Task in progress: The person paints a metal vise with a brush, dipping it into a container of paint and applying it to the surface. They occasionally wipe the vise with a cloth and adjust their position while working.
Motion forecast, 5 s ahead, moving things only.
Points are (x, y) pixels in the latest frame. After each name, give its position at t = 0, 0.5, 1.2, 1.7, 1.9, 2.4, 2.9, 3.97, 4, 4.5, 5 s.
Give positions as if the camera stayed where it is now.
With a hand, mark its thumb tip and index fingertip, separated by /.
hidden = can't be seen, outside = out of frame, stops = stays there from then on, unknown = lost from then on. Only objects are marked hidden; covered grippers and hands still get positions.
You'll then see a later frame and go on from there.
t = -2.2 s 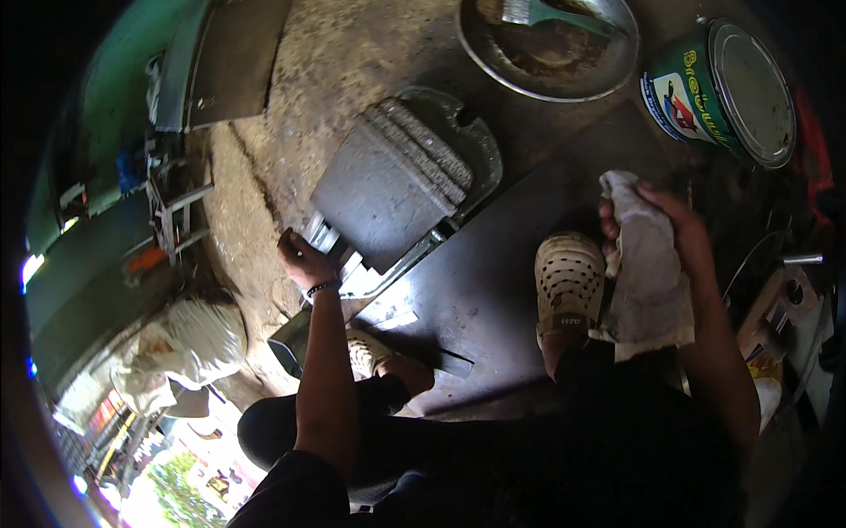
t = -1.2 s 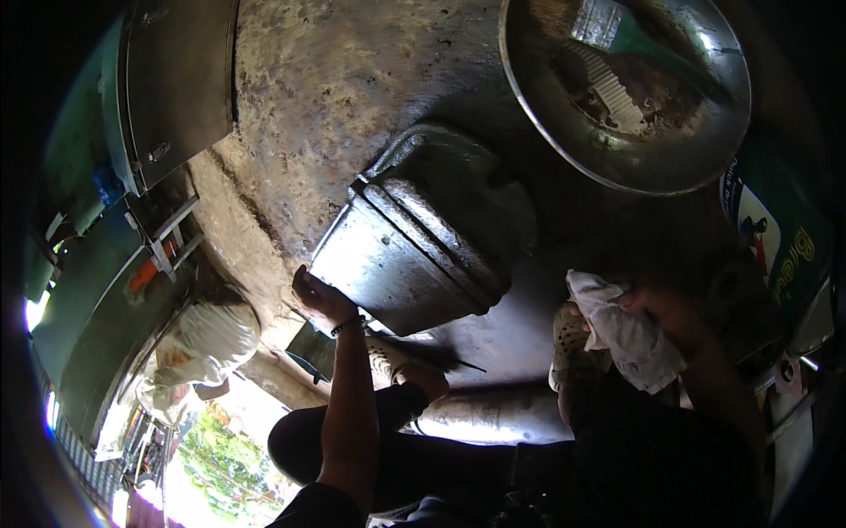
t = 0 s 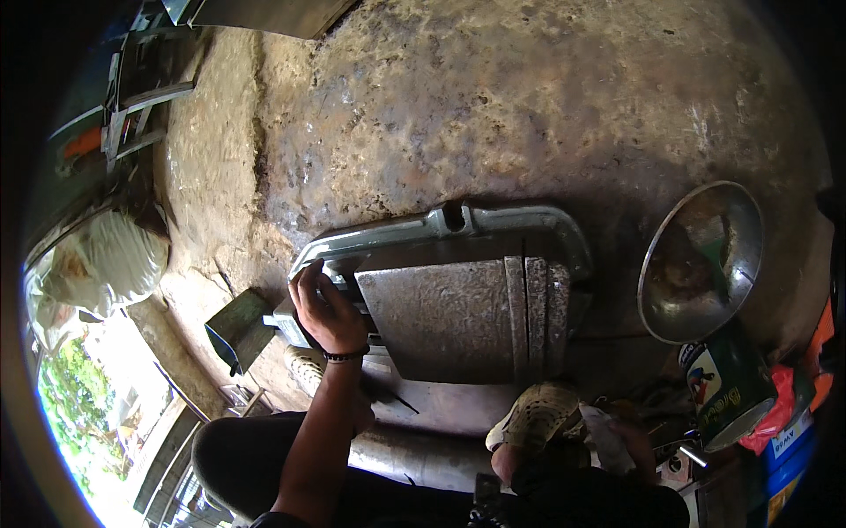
white cloth rag: (607, 438) (592, 441) (599, 442) (603, 471) (606, 518) (273, 451) (292, 404) (250, 359) (249, 358) (243, 350) (242, 350)
yellow and black handled paintbrush: hidden hidden hidden hidden hidden hidden (233, 370) (216, 355) (215, 355) (207, 344) (198, 358)
left hand: (320, 276)/(319, 261) (326, 272)/(323, 253) (336, 262)/(331, 246) (328, 386)/(326, 353) (355, 503)/(357, 470) (278, 456)/(265, 422) (295, 409)/(292, 396) (266, 364)/(222, 337) (265, 363)/(222, 336) (254, 352)/(216, 330) (254, 351)/(211, 332)
right hand: (609, 422)/(597, 418) (588, 428)/(576, 421) (601, 429)/(596, 408) (643, 474)/(636, 423) outside/(647, 490) (257, 479)/(246, 444) (253, 382)/(230, 361) (212, 340)/(211, 326) (213, 341)/(210, 327) (203, 328)/(203, 321) (193, 345)/(193, 339)

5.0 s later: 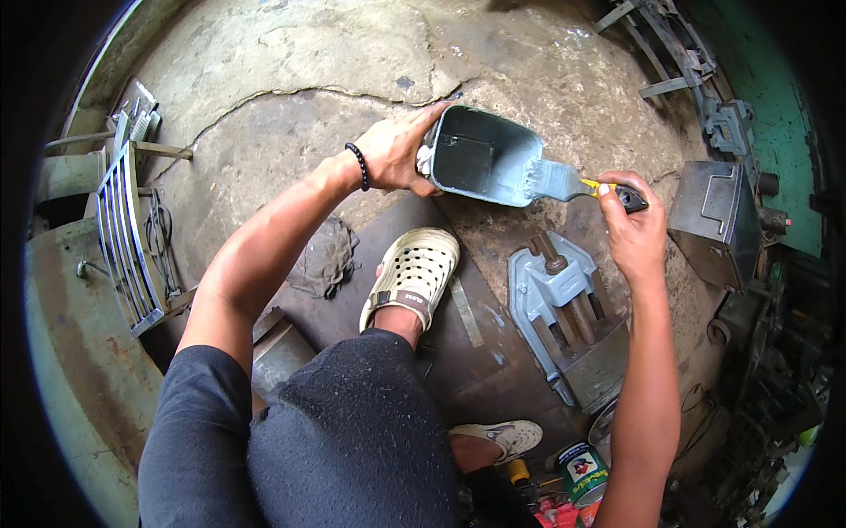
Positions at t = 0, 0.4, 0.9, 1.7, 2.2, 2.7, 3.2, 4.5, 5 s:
white cloth rag: (424, 160) (420, 158) (412, 155) (410, 162) (406, 154) (403, 154) (379, 156) (557, 428) (567, 398)
yellow and black handled paintbrush: (579, 186) (556, 205) (576, 201) (584, 176) (553, 187) (565, 215) (669, 270) (580, 473) (607, 462)
dark green rectangular paint container: (485, 156) (483, 154) (476, 151) (472, 154) (471, 150) (469, 150) (455, 152) stops
left hand: (433, 184)/(446, 100) (431, 182)/(447, 99) (427, 179)/(434, 100) (423, 186)/(431, 104) (421, 180)/(427, 101) (421, 181)/(426, 99) (390, 188)/(393, 101) (549, 428)/(579, 400) (556, 406)/(581, 373)
right hand: (601, 189)/(597, 184) (597, 248)/(570, 229) (606, 241)/(589, 222) (615, 177)/(610, 172) (581, 221)/(572, 199) (610, 258)/(584, 236) (720, 304)/(699, 278) (581, 483)/(579, 475) (602, 472)/(601, 466)

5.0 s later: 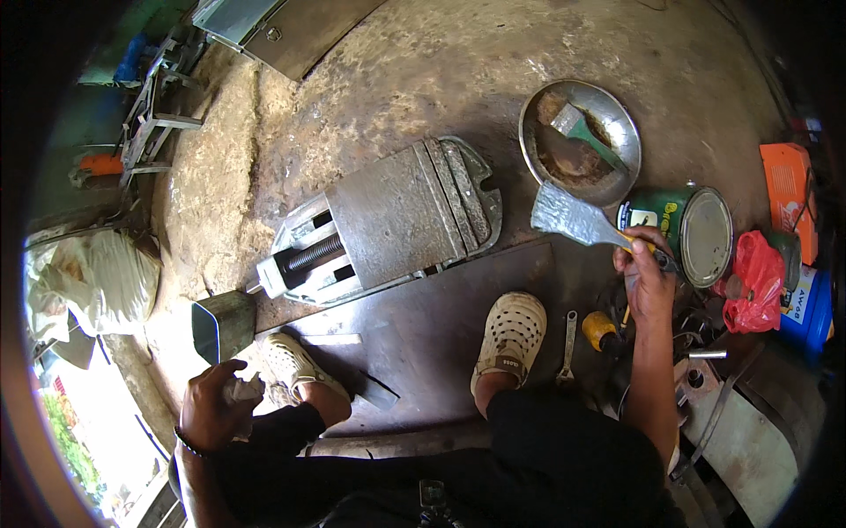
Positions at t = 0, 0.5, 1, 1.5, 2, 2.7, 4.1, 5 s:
white cloth rag: (245, 393) (238, 381) (244, 388) (240, 393) (253, 395) (253, 405) (257, 416) (262, 418)
yellow and black handled paintbrush: (604, 230) (531, 152) (549, 134) (524, 142) (549, 222) (500, 147) (474, 97) (486, 163)
left hand: (257, 399)/(241, 367) (251, 390)/(235, 357) (259, 396)/(243, 368) (255, 394)/(241, 368) (268, 399)/(252, 372) (270, 403)/(250, 382) (262, 437)/(248, 388) (266, 438)/(250, 388)
right hand: (635, 240)/(625, 232) (547, 154)/(543, 151) (565, 133)/(559, 133) (534, 140)/(532, 138) (556, 214)/(555, 216) (512, 140)/(512, 141) (474, 80)/(491, 89) (495, 163)/(499, 163)

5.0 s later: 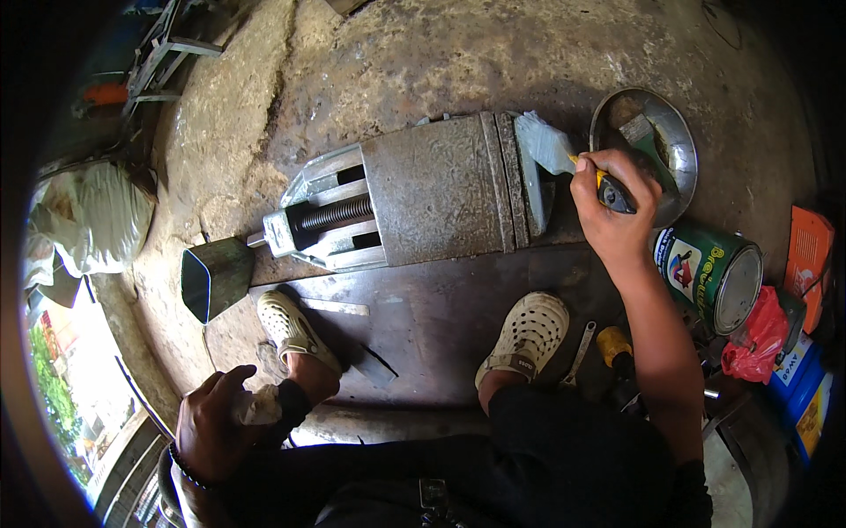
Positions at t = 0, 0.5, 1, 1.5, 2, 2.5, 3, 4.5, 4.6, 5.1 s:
white cloth rag: (258, 405) (257, 406) (261, 405) (260, 406) (263, 406) (264, 404) (258, 407) (388, 299) (461, 225) (482, 153)
yellow and black handled paintbrush: (571, 161) (570, 186) (572, 210) (577, 250) (586, 293) (576, 197) (559, 109) (605, 95) (606, 97) (616, 111)
left hand: (261, 428)/(246, 370) (263, 426)/(248, 370) (264, 426)/(251, 371) (267, 423)/(252, 370) (273, 415)/(253, 369) (273, 414)/(255, 368) (267, 421)/(251, 372) (383, 309)/(385, 295) (452, 231)/(440, 224) (497, 151)/(465, 149)
right hand: (582, 165)/(586, 166) (583, 192)/(586, 189) (585, 219)/(589, 214) (589, 258)/(594, 252) (600, 297)/(603, 295) (577, 166)/(591, 183) (562, 72)/(588, 95) (624, 83)/(619, 91) (628, 87)/(622, 95) (637, 99)/(629, 105)

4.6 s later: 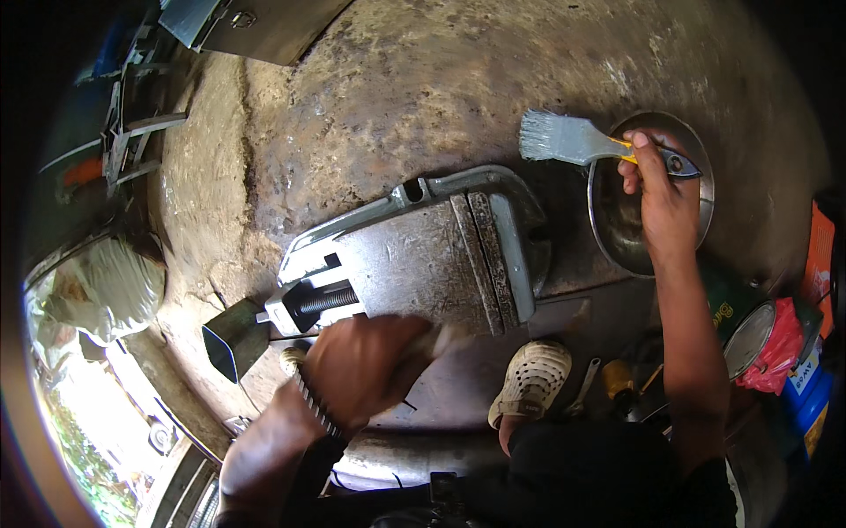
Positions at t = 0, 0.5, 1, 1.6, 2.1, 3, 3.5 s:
white cloth rag: (439, 341) (462, 232) (458, 235) (459, 228) (454, 207) (410, 195) (415, 193)
yellow and black handled paintbrush: (605, 145) (619, 159) (625, 171) (617, 176) (615, 175) (568, 155) (570, 146)
left hand: (429, 353)/(419, 340) (477, 231)/(443, 227) (465, 240)/(459, 215) (481, 230)/(458, 213) (479, 205)/(444, 194) (416, 192)/(399, 175) (419, 188)/(404, 176)
right hand: (634, 133)/(626, 138) (644, 145)/(635, 146) (647, 160)/(636, 158) (641, 165)/(631, 164) (639, 166)/(630, 164) (570, 147)/(584, 157) (571, 129)/(596, 146)

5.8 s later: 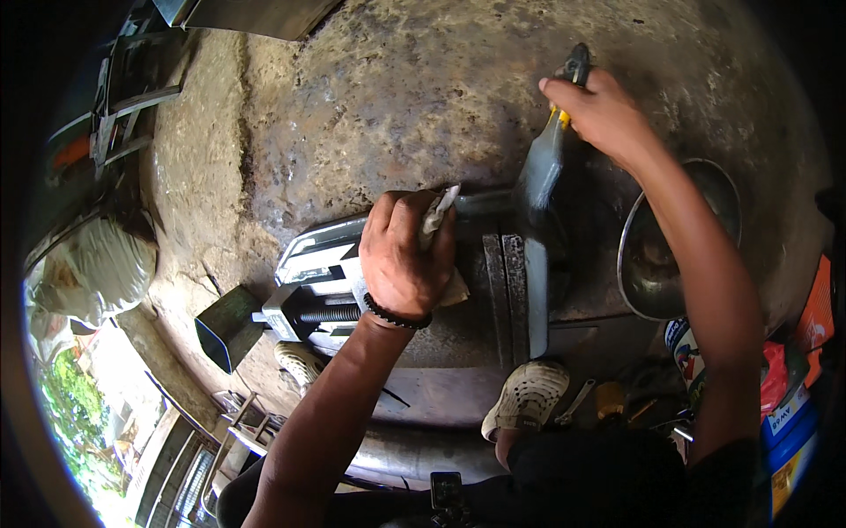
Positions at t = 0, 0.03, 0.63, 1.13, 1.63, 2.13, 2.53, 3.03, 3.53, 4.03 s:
white cloth rag: (438, 218) (437, 218) (438, 215) (437, 214) (435, 214) (420, 216) (413, 208) (398, 193) (397, 189) (398, 186)
yellow and black handled paintbrush: (555, 129) (556, 129) (521, 150) (577, 163) (569, 167) (620, 191) (629, 294) (623, 315) (611, 341) (608, 262)
left hand: (444, 212)/(430, 197) (443, 212)/(429, 199) (444, 207)/(428, 192) (442, 207)/(428, 194) (442, 212)/(427, 192) (435, 205)/(419, 193) (427, 193)/(408, 186) (418, 187)/(396, 176) (425, 182)/(398, 170) (425, 178)/(395, 165)
right hand: (538, 85)/(561, 107) (541, 82)/(566, 106) (532, 130)/(531, 137) (583, 140)/(588, 149) (575, 142)/(583, 158) (630, 172)/(630, 183) (635, 291)/(643, 291) (621, 307)/(629, 293) (609, 343)/(619, 336) (604, 264)/(607, 258)

